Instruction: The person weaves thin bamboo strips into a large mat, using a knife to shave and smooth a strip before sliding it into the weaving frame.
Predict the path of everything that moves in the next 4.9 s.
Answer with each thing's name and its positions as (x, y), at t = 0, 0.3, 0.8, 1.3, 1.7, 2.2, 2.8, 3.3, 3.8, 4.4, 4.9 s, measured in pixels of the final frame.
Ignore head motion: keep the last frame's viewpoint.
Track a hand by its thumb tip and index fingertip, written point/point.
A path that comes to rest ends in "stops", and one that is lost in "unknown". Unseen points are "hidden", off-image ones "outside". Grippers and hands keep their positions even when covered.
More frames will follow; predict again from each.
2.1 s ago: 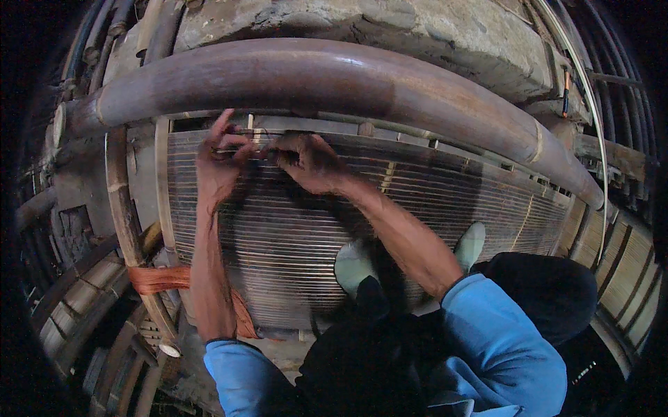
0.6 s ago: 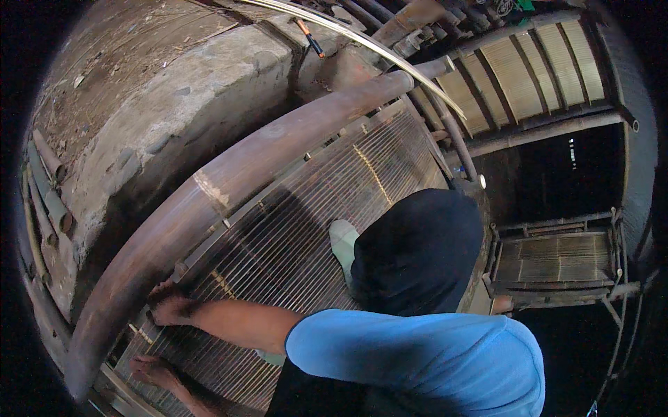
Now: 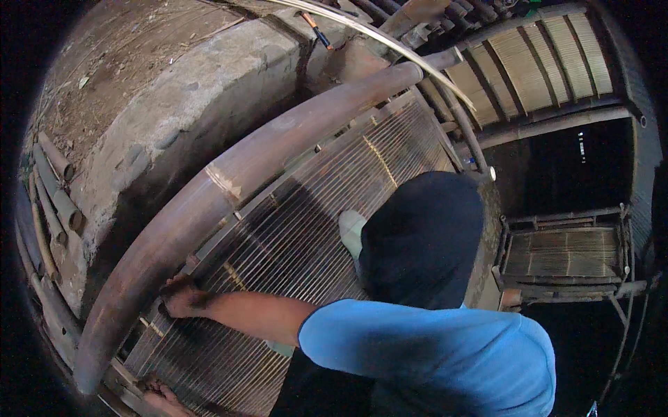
long thin bamboo strip: hidden hidden hidden hidden (400, 54) (399, 147) (401, 165) (357, 211) (321, 221) (303, 218) (337, 191)
left hand: (149, 373)/(147, 375) (145, 378)/(143, 381) (119, 368)/(116, 371) (155, 365)/(152, 371) (224, 183)/(219, 150) (250, 77)/outside (226, 208)/(199, 199) (319, 244)/(308, 231) (283, 251)/(261, 260) (236, 265)/(224, 282) (189, 304)/(182, 304)
right hand: (169, 307)/(168, 297) (195, 301)/(189, 289) (354, 139)/(344, 130) (388, 50)/(388, 45) (407, 57)/(408, 56) (440, 156)/(444, 153) (408, 171)/(413, 160) (388, 204)/(388, 189) (423, 156)/(428, 147) (389, 159)/(399, 148) (384, 159)/(393, 146)

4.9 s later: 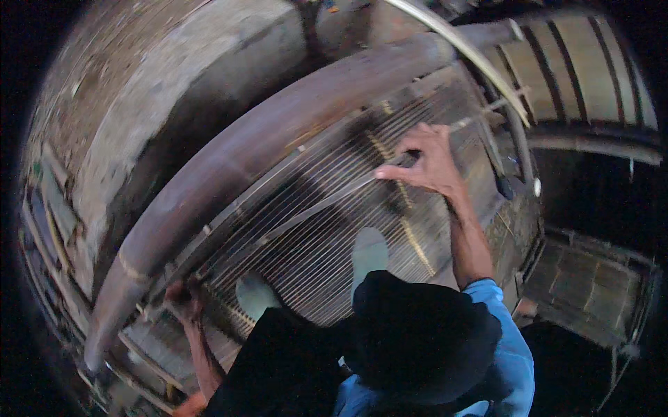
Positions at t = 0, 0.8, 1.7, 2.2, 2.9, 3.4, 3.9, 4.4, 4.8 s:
long thin bamboo strip: (329, 200) (347, 245) (332, 145) (328, 146) (316, 148) (318, 150) (289, 166) (258, 205) hidden
left hand: (183, 285)/(178, 284) (142, 310)/(132, 315) (211, 251)/(205, 245) (189, 257)/(193, 258) (195, 254)/(192, 252) (200, 251)/(198, 250) (194, 252)/(182, 251) (178, 262)/(174, 264) (187, 259)/(179, 263)
right hand: (380, 179)/(402, 158) (369, 245)/(374, 232) (422, 104)/(439, 96) (414, 99)/(429, 90) (410, 98)/(422, 91) (412, 100)/(428, 93) (398, 104)/(404, 102) (354, 120)/(363, 113) (328, 142)/(333, 132)

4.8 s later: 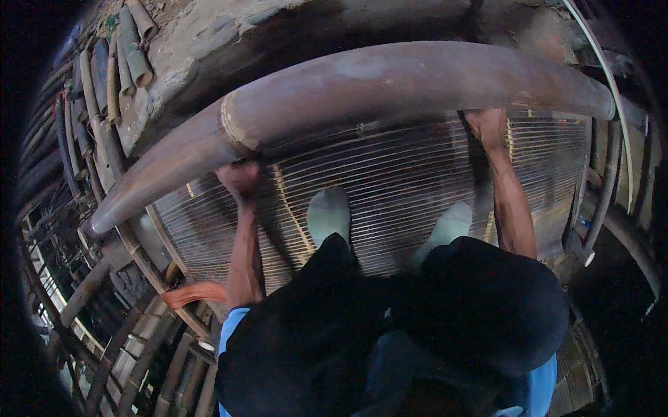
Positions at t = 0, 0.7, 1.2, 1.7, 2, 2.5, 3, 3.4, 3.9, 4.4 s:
long thin bamboo strip: hidden hidden hidden hidden hidden hidden (491, 134) (521, 181) (521, 224) (518, 262)
left hand: (257, 149)/(245, 151) (285, 144)/(271, 141) (282, 138)/(272, 132) (215, 174)/(208, 174) (215, 183)/(206, 178) (244, 159)/(238, 152) (230, 143)/(227, 138) (241, 155)/(236, 152) (423, 228)/(419, 231) (450, 250)/(451, 251)
right hand: (461, 99)/(468, 92) (432, 107)/(438, 102) (423, 100)/(436, 96) (436, 109)/(443, 97) (443, 108)/(448, 95) (440, 106)/(453, 91) (444, 157)/(472, 156) (478, 194)/(502, 189) (547, 246)/(562, 244) (496, 270)/(503, 253)

